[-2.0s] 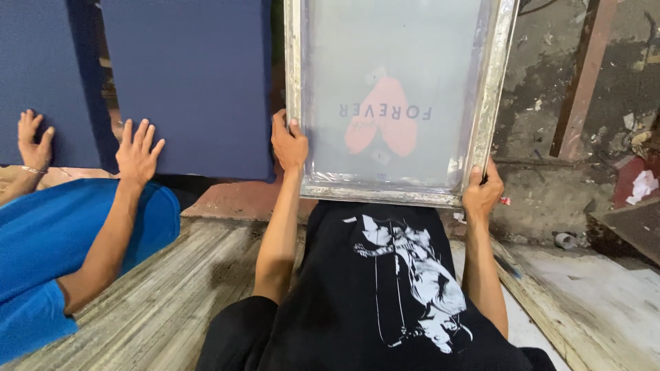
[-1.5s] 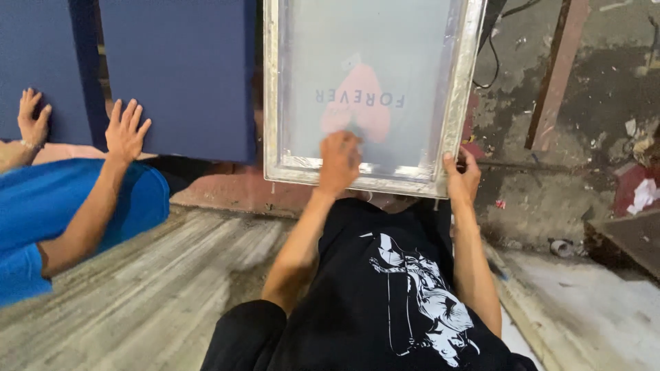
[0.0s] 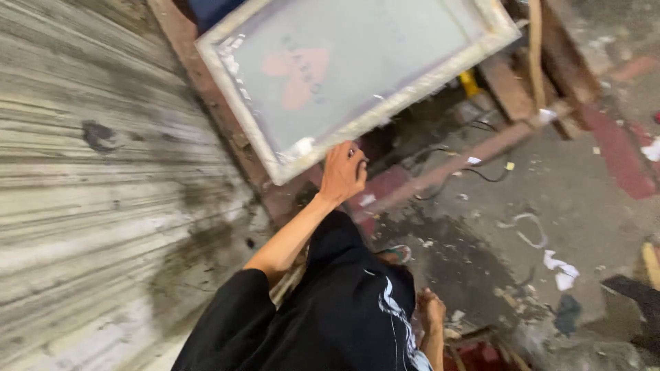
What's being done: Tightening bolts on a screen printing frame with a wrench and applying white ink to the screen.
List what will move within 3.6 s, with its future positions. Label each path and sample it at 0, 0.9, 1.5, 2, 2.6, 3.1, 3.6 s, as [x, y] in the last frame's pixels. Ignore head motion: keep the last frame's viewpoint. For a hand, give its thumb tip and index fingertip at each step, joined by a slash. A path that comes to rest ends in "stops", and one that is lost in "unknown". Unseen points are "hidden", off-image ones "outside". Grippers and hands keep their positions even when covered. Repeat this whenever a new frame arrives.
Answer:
left hand: [362, 165]/[361, 161] [582, 169]/[570, 165] outside outside outside outside outside
right hand: [425, 290]/[421, 289] [553, 297]/[548, 297] outside outside outside outside outside

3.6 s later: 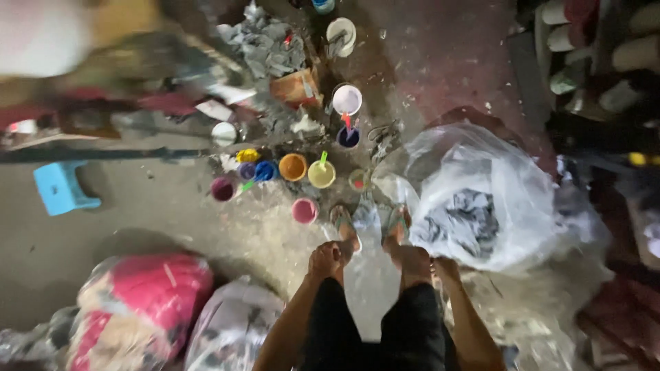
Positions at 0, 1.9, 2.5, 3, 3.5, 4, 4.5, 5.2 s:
white ink bucket: [346, 101] [467, 167] outside outside outside outside outside outside
orange-handled spatula: [346, 117] [469, 159] outside outside outside outside outside outside
left hand: [337, 251]/[334, 253] [373, 216]/[366, 201] outside outside outside outside outside unknown
right hand: [431, 258]/[429, 262] [441, 186]/[496, 174] outside outside outside outside outside outside

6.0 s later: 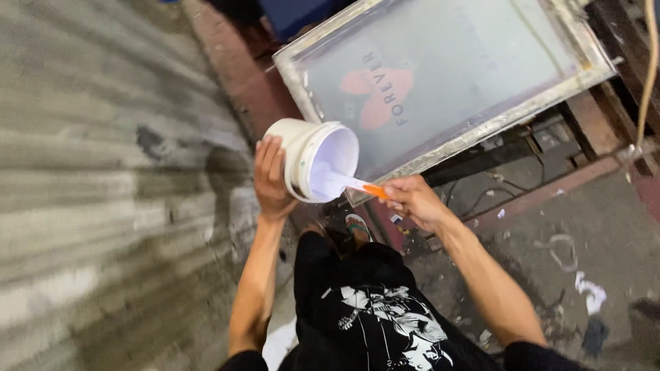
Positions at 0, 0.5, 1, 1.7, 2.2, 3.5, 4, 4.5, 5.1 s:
white ink bucket: [312, 160] [323, 32] [370, 19] outside outside outside outside outside outside
orange-handled spatula: [353, 183] [345, 106] [376, 80] [408, 124] [408, 124] [367, 52] [350, 52] [392, 59] [402, 39]
left hand: [317, 183]/[284, 149] [318, 61]/outside [350, 47]/outside [373, 1]/outside outside outside outside outside [364, 22]/outside
right hand: [385, 189]/[377, 192] [354, 142]/[345, 141] [363, 123]/[354, 118] [383, 156]/[379, 153] [373, 153]/[375, 149] [337, 80]/[339, 78] [318, 81]/[318, 79] [380, 92]/[374, 97] [406, 76]/[404, 81]

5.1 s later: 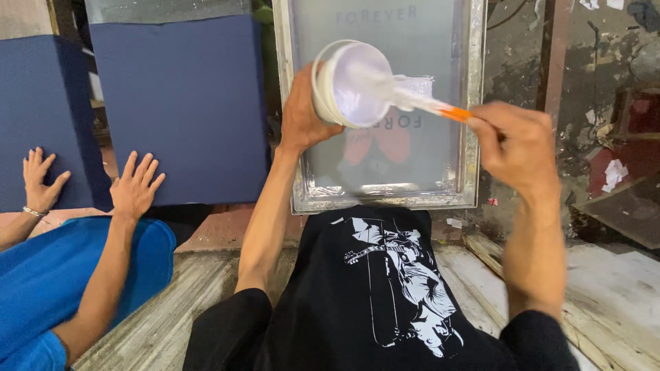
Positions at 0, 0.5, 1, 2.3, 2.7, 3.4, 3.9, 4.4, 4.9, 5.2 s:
white ink bucket: [352, 86] [366, 114] [363, 84] [331, 56] [329, 56] [319, 52] [318, 59] [336, 59] [352, 69] [360, 74]
orange-handled spatula: [418, 101] [408, 103] [397, 105] [424, 107] [388, 110] [346, 121] [405, 109] [428, 126] [454, 128] [461, 119]
left hand: [347, 122]/[320, 65] [350, 131]/[339, 69] [352, 110]/[337, 56] [335, 88]/[294, 42] [334, 88]/[291, 43] [330, 87]/[282, 38] [329, 94]/[283, 44] [342, 95]/[302, 45] [351, 103]/[321, 48] [362, 111]/[328, 56]
right hand: [472, 119]/[466, 120] [477, 87]/[440, 94] [433, 106]/[435, 115] [435, 153]/[429, 149] [395, 150]/[393, 151] [359, 158]/[358, 162] [426, 142]/[427, 144] [427, 173]/[428, 167] [475, 170]/[471, 174] [495, 163]/[492, 171]

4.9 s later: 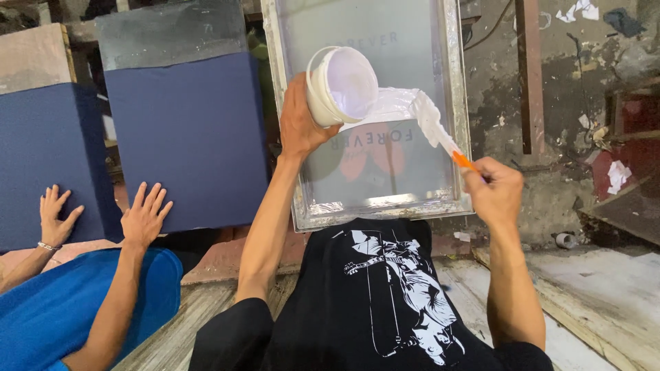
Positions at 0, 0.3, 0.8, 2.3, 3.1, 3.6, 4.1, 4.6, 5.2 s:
white ink bucket: [341, 88] [348, 94] [353, 102] outside outside outside outside outside outside
orange-handled spatula: [441, 134] [446, 124] [403, 80] outside outside outside outside outside outside
left hand: [343, 119]/[311, 71] [353, 125]/[318, 78] [363, 140]/[322, 85] outside outside outside outside outside outside
right hand: [466, 172]/[462, 176] [482, 162]/[480, 169] [496, 41]/[489, 52] [613, 104]/[608, 113] outside outside outside outside outside

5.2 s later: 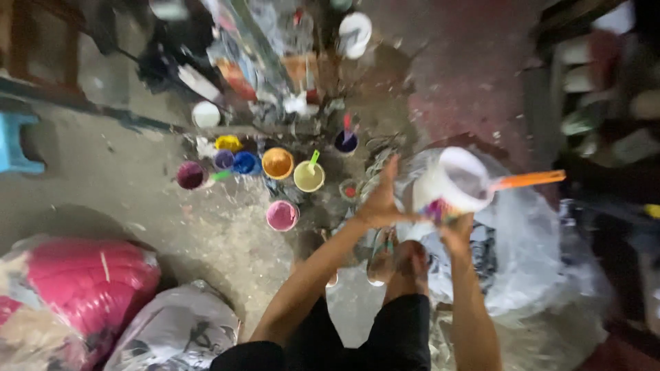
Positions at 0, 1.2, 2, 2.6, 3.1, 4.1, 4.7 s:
white ink bucket: [454, 185] [381, 104] [381, 104] [381, 104] [381, 104] hidden hidden
orange-handled spatula: [510, 182] [387, 114] [387, 114] [387, 114] [387, 114] hidden hidden
left hand: [419, 220]/[396, 156] [346, 222]/[346, 208] [327, 287]/[317, 296] [395, 254]/[395, 250] [465, 289]/[461, 280] outside outside
right hand: [422, 215]/[448, 187] [380, 125]/[415, 110] outside outside unknown

